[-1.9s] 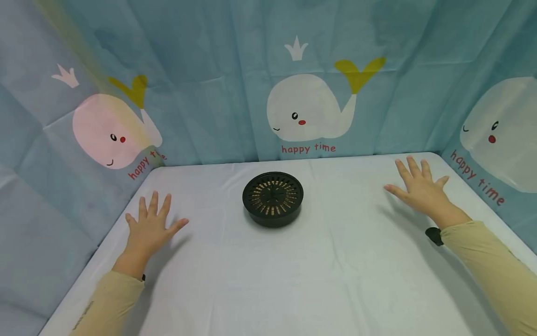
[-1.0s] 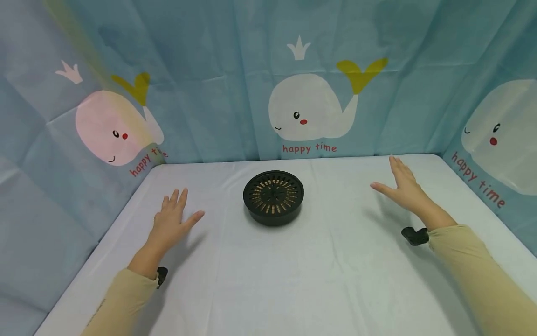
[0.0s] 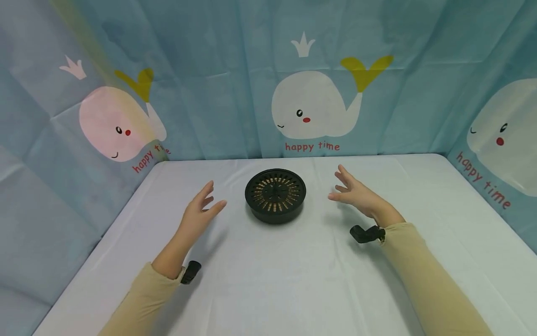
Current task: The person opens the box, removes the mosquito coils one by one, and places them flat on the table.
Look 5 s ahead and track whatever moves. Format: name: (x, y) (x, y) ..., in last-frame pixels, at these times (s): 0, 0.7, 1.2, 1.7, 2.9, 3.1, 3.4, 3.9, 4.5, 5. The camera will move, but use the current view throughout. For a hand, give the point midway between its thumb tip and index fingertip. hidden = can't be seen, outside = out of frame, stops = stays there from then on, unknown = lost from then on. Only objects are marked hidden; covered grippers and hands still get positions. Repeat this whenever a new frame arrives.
left hand: (211, 191) (238, 190) (252, 188) (262, 184) (272, 185) stops
right hand: (330, 179) (305, 190) (297, 196) (291, 197) stops

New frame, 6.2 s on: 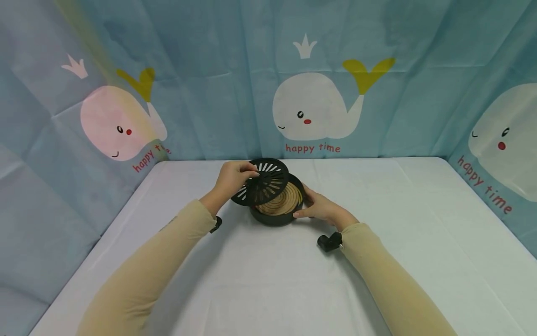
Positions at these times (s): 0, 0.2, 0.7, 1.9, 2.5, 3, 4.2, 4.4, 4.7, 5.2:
dark green slotted round lid: (260, 182) (253, 182) (240, 185) (216, 194) (205, 199) (201, 202) stops
left hand: (252, 173) (246, 173) (232, 176) (206, 186) (196, 192) (193, 194) (197, 195) (196, 195) (194, 194) (188, 191)

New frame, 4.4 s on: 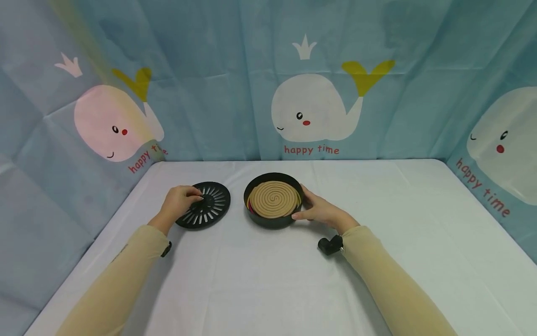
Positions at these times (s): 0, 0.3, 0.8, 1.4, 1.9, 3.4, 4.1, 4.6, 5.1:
left hand: (193, 197) (191, 196) (185, 193) (210, 192) (234, 196) (248, 200) stops
right hand: (290, 199) (290, 199) (290, 199) (300, 183) (293, 180) (286, 181) (283, 181) (285, 177) (276, 188)

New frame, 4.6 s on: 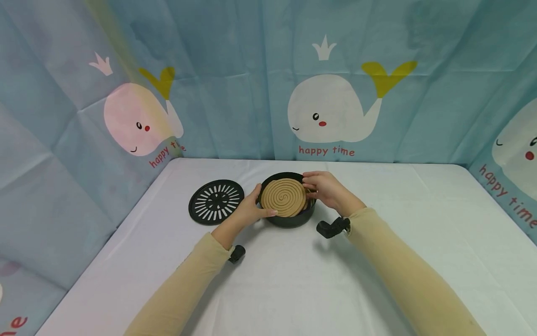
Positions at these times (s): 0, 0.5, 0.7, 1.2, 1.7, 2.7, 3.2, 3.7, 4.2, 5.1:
tan spiral mosquito coil: (284, 197) (282, 196) (282, 196) (288, 191) (305, 181) (337, 172) (339, 180) (338, 182) stops
right hand: (299, 177) (290, 187) (291, 187) (301, 182) (320, 174) (352, 171) (351, 177) (351, 181) (357, 185) (367, 183)

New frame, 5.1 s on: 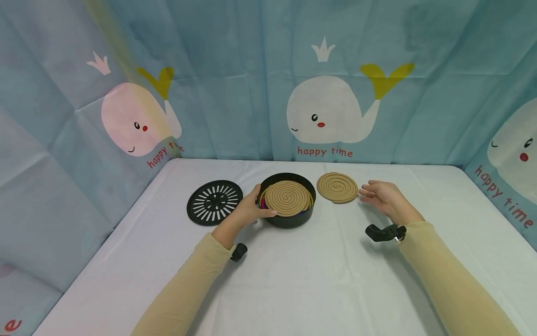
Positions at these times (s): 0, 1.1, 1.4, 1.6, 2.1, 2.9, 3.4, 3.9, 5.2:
right hand: (365, 184) (329, 177) (320, 178) (316, 178) (309, 178) (301, 179) (299, 180) (300, 179) (290, 188)

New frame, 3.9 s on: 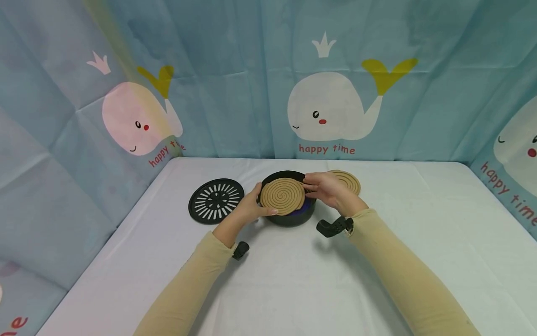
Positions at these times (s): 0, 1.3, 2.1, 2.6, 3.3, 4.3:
tan spiral mosquito coil: (282, 196) (281, 194) (290, 190) (305, 185) (328, 181) (361, 180)
right hand: (301, 177) (291, 186) (305, 182) (318, 178) (344, 175) (377, 178)

